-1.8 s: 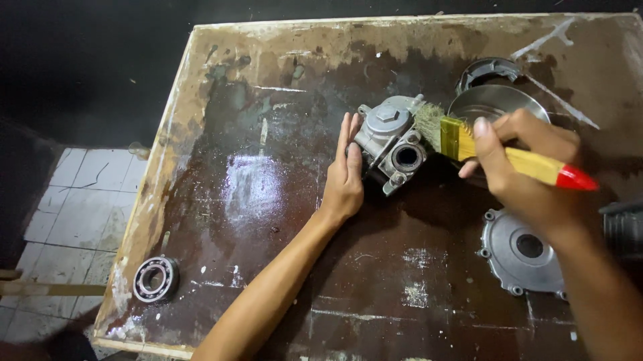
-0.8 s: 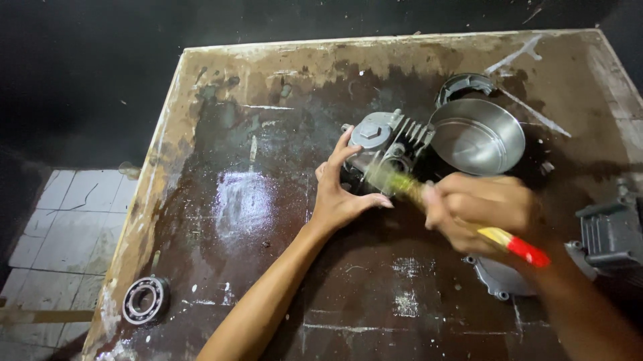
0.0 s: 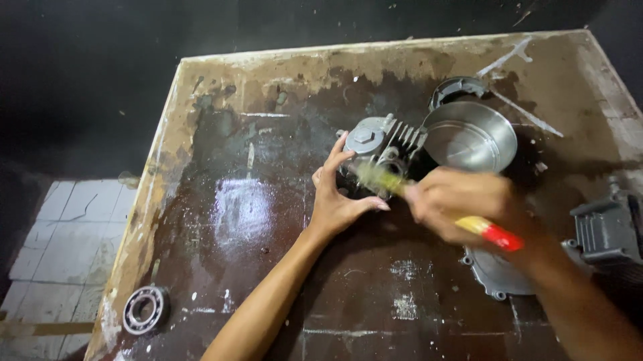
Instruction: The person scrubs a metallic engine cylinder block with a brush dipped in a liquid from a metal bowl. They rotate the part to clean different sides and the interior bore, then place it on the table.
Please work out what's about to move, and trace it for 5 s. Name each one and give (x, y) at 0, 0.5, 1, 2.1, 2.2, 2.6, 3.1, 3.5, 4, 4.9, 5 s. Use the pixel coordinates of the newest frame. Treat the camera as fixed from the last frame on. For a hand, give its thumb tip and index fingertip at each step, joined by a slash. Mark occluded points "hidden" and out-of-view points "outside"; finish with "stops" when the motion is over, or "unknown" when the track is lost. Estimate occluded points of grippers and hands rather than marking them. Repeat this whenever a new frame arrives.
grey metal engine cylinder head: (380, 152) (373, 158) (376, 161) (374, 174) (373, 182) (406, 220) (374, 184) (359, 175) (355, 193) (363, 157) (363, 160)
yellow paintbrush with red tip: (434, 203) (461, 186) (542, 131) (421, 129) (423, 137) (457, 166) (410, 113) (380, 83) (388, 148) (563, 107) (554, 118)
left hand: (385, 208)/(349, 150) (369, 195)/(324, 135) (370, 199)/(342, 135) (379, 207)/(329, 151) (374, 209)/(330, 151) (392, 200)/(361, 164) (339, 155)/(347, 144) (310, 165)/(334, 153) (317, 195)/(322, 178) (352, 191)/(301, 156) (365, 199)/(321, 160)
right hand: (420, 200)/(424, 203) (440, 164)/(443, 183) (537, 115)/(539, 139) (441, 112)/(426, 116) (444, 122)/(426, 125) (481, 152)/(462, 149) (434, 91)/(413, 94) (395, 65)/(383, 63) (407, 118)/(393, 140) (572, 69)/(558, 87) (538, 92)/(546, 109)

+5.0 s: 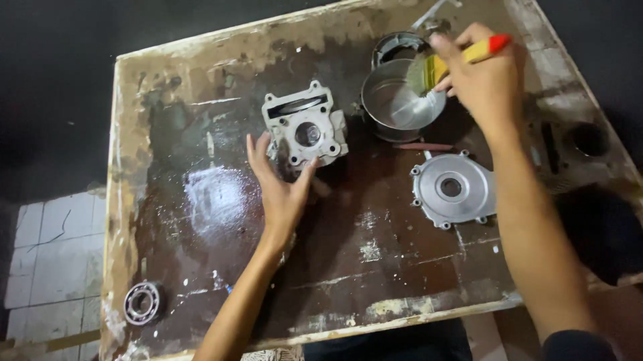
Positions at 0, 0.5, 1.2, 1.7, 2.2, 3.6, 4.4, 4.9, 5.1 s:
grey metal engine cylinder head: (304, 128) (315, 136) (314, 136) (313, 138) (310, 131) stops
yellow paintbrush with red tip: (457, 61) (422, 88) (422, 89) (420, 94) (439, 77) (379, 134) (380, 150) (339, 158) (325, 128)
left hand: (314, 164)/(265, 136) (333, 178)/(291, 136) (330, 177)/(291, 139) (331, 177)/(289, 138) (328, 172)/(272, 135) stops
right hand: (439, 39)/(451, 53) (410, 82)/(421, 81) (413, 68)/(410, 85) (408, 81)/(421, 104) (430, 68)/(422, 78) (365, 139)/(362, 139) (362, 161)/(358, 157) (331, 152)/(325, 149) (317, 134)/(311, 125)

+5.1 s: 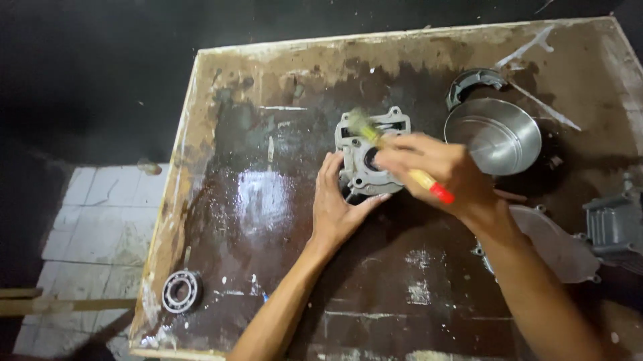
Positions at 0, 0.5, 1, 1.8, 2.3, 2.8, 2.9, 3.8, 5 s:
yellow paintbrush with red tip: (398, 157) (388, 155) (402, 135) (442, 129) (453, 174) (388, 194) (387, 182) (457, 173) (452, 197)
right hand: (388, 161)/(383, 151) (377, 173)/(365, 163) (384, 138)/(383, 131) (444, 114)/(431, 114) (430, 188)/(415, 174) (381, 200)/(365, 191) (382, 201)/(366, 191) (443, 177)/(431, 169) (438, 191)/(429, 184)

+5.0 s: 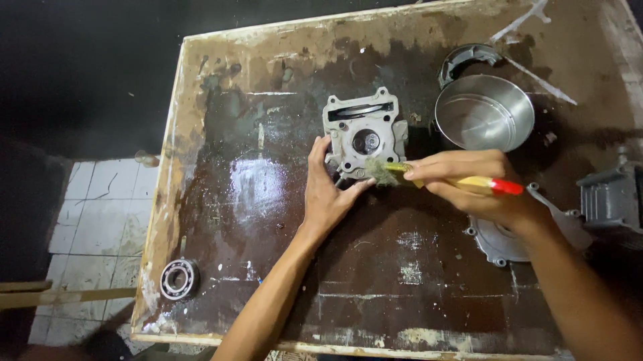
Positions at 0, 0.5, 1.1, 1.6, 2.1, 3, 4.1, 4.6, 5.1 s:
yellow paintbrush with red tip: (442, 178) (436, 176) (432, 179) (430, 175) (433, 160) (416, 175) (432, 157) (418, 176) (401, 193)
right hand: (428, 173)/(418, 166) (427, 172)/(414, 161) (416, 179)/(403, 172) (417, 174)/(407, 163) (417, 165)/(405, 158) (410, 175)/(397, 167) (412, 176)/(399, 170) (402, 192)/(393, 185) (390, 196)/(381, 194)

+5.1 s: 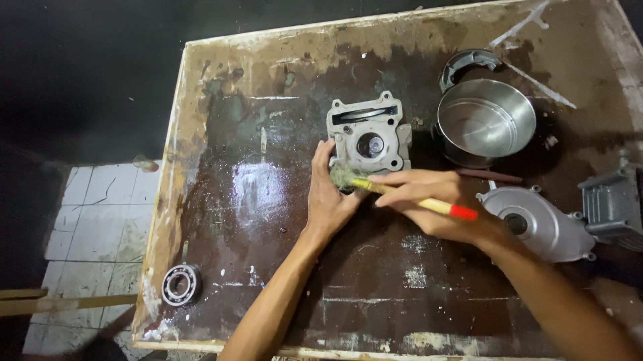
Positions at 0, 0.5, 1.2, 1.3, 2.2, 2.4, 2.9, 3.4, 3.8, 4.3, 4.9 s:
yellow paintbrush with red tip: (404, 196) (393, 190) (429, 152) (413, 166) (484, 113) (484, 116) (454, 141) (440, 168) (442, 164) (450, 159) (428, 179)
right hand: (393, 198)/(384, 196) (389, 180)/(381, 177) (407, 151)/(401, 144) (411, 152)/(404, 143) (469, 109)/(478, 111) (468, 115)/(475, 119) (433, 137)/(439, 140) (416, 159)/(421, 165) (424, 152)/(427, 157) (434, 151)/(435, 157) (412, 169)/(416, 172)

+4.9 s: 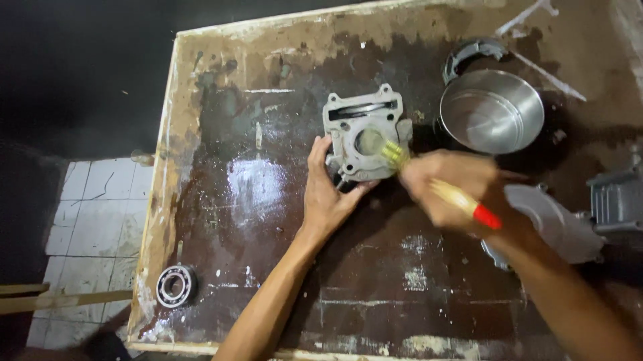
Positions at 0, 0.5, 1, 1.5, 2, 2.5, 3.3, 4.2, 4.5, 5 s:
yellow paintbrush with red tip: (429, 180) (432, 148) (394, 157) (419, 170) (442, 167) (450, 162) (457, 141) (459, 154) (487, 116) (441, 155)
right hand: (412, 170)/(415, 173) (411, 151)/(412, 152) (378, 157)/(376, 159) (399, 164)/(401, 166) (420, 161)/(424, 163) (425, 153)/(430, 160) (427, 137)/(434, 143) (426, 139)/(437, 153) (465, 90)/(475, 112) (396, 115)/(412, 134)

